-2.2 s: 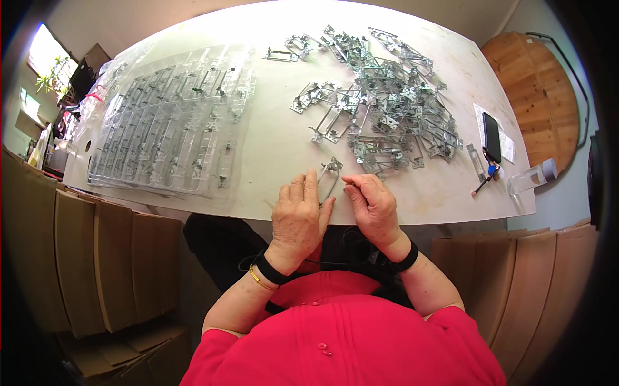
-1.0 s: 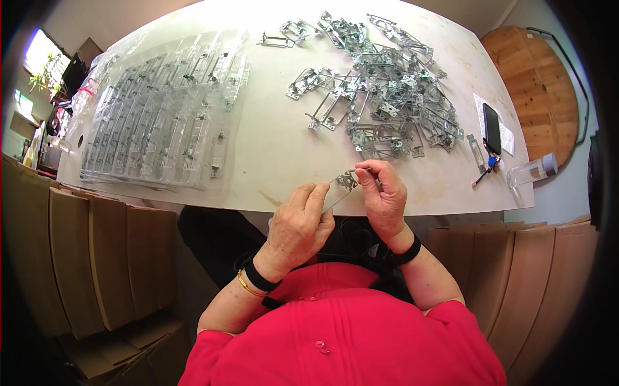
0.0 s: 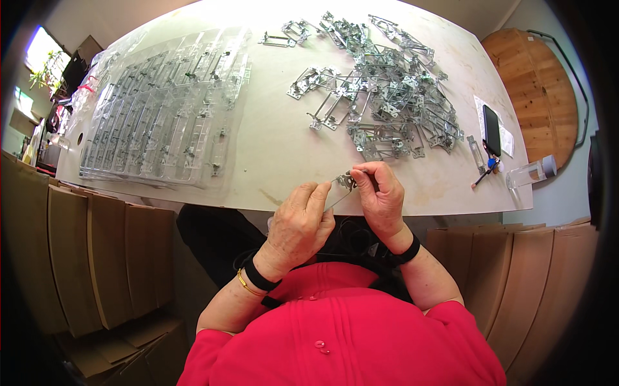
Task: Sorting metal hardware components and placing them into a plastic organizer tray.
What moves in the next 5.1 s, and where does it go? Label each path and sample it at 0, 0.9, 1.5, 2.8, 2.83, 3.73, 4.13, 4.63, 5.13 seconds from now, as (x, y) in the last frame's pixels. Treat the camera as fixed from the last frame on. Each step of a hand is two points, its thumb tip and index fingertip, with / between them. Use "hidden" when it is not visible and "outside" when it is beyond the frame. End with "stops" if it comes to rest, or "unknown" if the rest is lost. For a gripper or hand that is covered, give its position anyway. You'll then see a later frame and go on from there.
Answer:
metal frame bracket: (335, 193) (336, 192) (336, 193) (335, 192) (335, 192) (324, 186) stops

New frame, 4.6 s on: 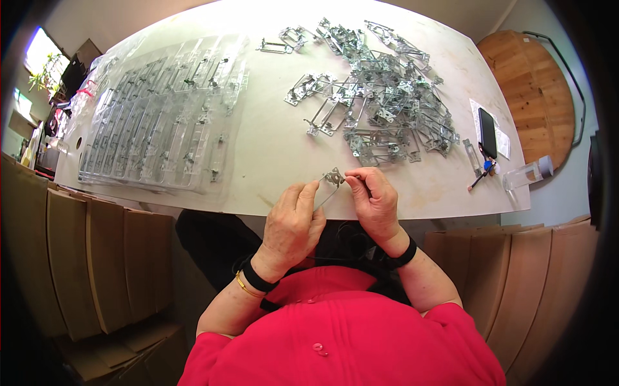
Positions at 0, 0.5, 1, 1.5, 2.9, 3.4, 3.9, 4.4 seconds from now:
metal frame bracket: (324, 191) (323, 191) (324, 192) (324, 191) (325, 191) (327, 187) (331, 183) (329, 174)
small thin metal tool: (356, 178) (356, 179) (356, 177) (355, 177) (357, 180) (362, 175) (363, 174) (368, 174)
left hand: (315, 209)/(316, 181) (313, 210)/(313, 182) (314, 209)/(315, 182) (315, 209)/(315, 182) (315, 208)/(315, 183) (316, 205)/(316, 180) (327, 197)/(323, 171) (328, 187)/(321, 153)
right hand: (349, 179)/(352, 174) (348, 180)/(352, 176) (350, 179)/(350, 172) (348, 180)/(350, 174) (350, 181)/(352, 176) (355, 175)/(356, 171) (358, 174)/(355, 171) (370, 170)/(366, 168)

